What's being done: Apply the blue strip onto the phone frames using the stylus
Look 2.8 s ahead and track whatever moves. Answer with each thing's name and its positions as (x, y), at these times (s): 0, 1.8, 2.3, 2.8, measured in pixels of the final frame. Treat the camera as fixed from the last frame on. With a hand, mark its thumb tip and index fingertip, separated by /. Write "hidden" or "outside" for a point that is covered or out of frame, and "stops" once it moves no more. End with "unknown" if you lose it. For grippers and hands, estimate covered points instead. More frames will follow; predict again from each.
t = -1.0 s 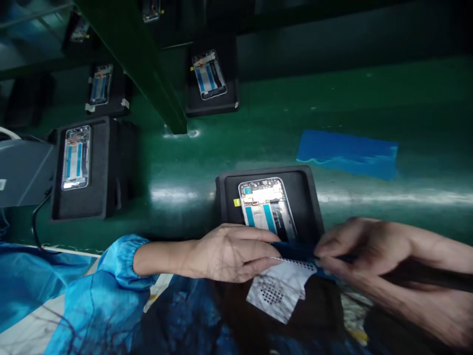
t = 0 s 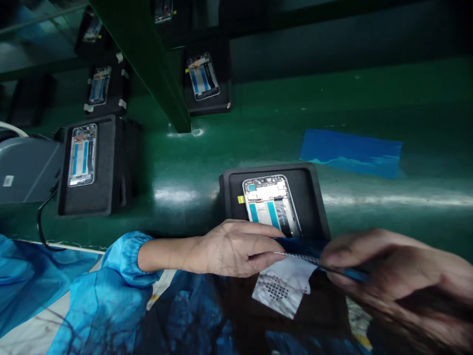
black stylus: (406, 291) hidden hidden (355, 163)
blue strip backing sheet: (310, 251) (304, 243) (303, 243) (333, 257)

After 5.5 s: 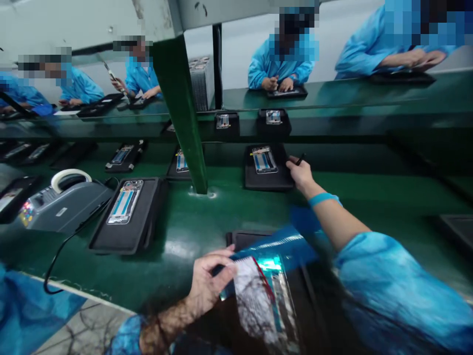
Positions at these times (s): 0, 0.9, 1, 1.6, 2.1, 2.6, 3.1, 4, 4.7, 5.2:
black stylus: (298, 161) (344, 295) (340, 292) (333, 283) (330, 279) (328, 276) (327, 276) (327, 277) (332, 276) (326, 259)
blue strip backing sheet: (277, 251) (294, 289) (291, 288) (291, 291) (291, 291) (294, 298) (293, 296) (294, 299) (300, 300) (309, 302)
white sheet of black dot stickers: (253, 301) (285, 319) (285, 320) (285, 320) (286, 321) (289, 333) (288, 328) (289, 333) (290, 336) (291, 338)
left hand: (242, 270)/(237, 270) (277, 299)/(282, 307) (276, 300)/(282, 305) (278, 301)/(285, 312) (279, 300)/(283, 307) (278, 309)/(284, 309) (279, 304)/(283, 307) (277, 309)/(284, 310) (277, 313)/(279, 312) (275, 319)/(279, 313)
right hand: (286, 142)/(286, 146) (318, 287)/(322, 303) (320, 285)/(315, 301) (295, 281)/(308, 294) (294, 279)/(310, 289) (291, 278)/(309, 290) (292, 277)/(312, 289) (294, 278)/(312, 291) (298, 274)/(320, 284) (286, 253)/(312, 267)

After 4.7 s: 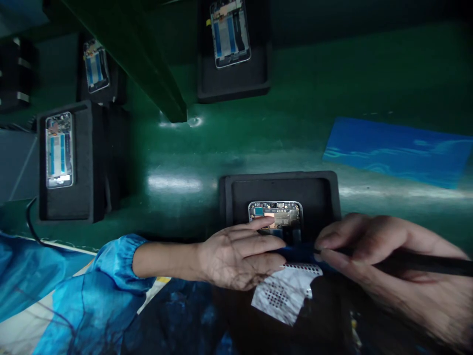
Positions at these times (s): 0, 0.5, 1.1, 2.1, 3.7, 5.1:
black stylus: (395, 261) (399, 234) (428, 269) (391, 291) (399, 311) (372, 306)
blue strip backing sheet: (303, 254) (315, 255) (322, 258) (293, 250) (306, 253) (301, 252)
left hand: (271, 269)/(273, 263) (268, 272)/(274, 264) (273, 268)/(280, 260) (265, 266)/(276, 251) (267, 267)/(270, 255) (273, 271)/(282, 258)
right hand: (317, 247)/(360, 266) (305, 219)/(347, 237) (346, 252)/(407, 280) (306, 254)/(332, 283) (325, 279)/(356, 307) (296, 278)/(308, 285)

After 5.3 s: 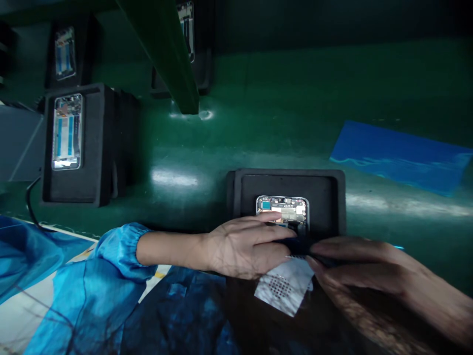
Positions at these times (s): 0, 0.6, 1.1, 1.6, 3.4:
black stylus: (377, 293) (380, 291) (383, 292) (401, 301) hidden
blue strip backing sheet: (303, 247) (305, 245) (304, 245) (314, 244) (315, 244)
left hand: (278, 262)/(286, 253) (276, 264)/(273, 251) (267, 261)/(270, 250) (273, 260)/(277, 252) (276, 258)/(286, 250)
right hand: (318, 271)/(319, 280) (334, 274)/(322, 276) (322, 266)/(320, 278) (333, 279)/(355, 302) unknown

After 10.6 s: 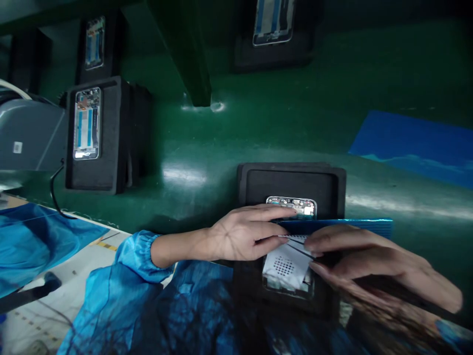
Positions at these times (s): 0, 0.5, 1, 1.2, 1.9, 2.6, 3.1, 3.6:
black stylus: hidden (349, 279) (381, 266) (390, 255) (380, 251) (381, 253) (420, 179) (404, 198)
blue strip backing sheet: (329, 227) (331, 227) (323, 227) (312, 227) (324, 216) (324, 216) (321, 222) (319, 227)
white sheet of black dot stickers: (287, 263) (286, 264) (290, 265) (295, 269) (295, 276) (297, 276) stops

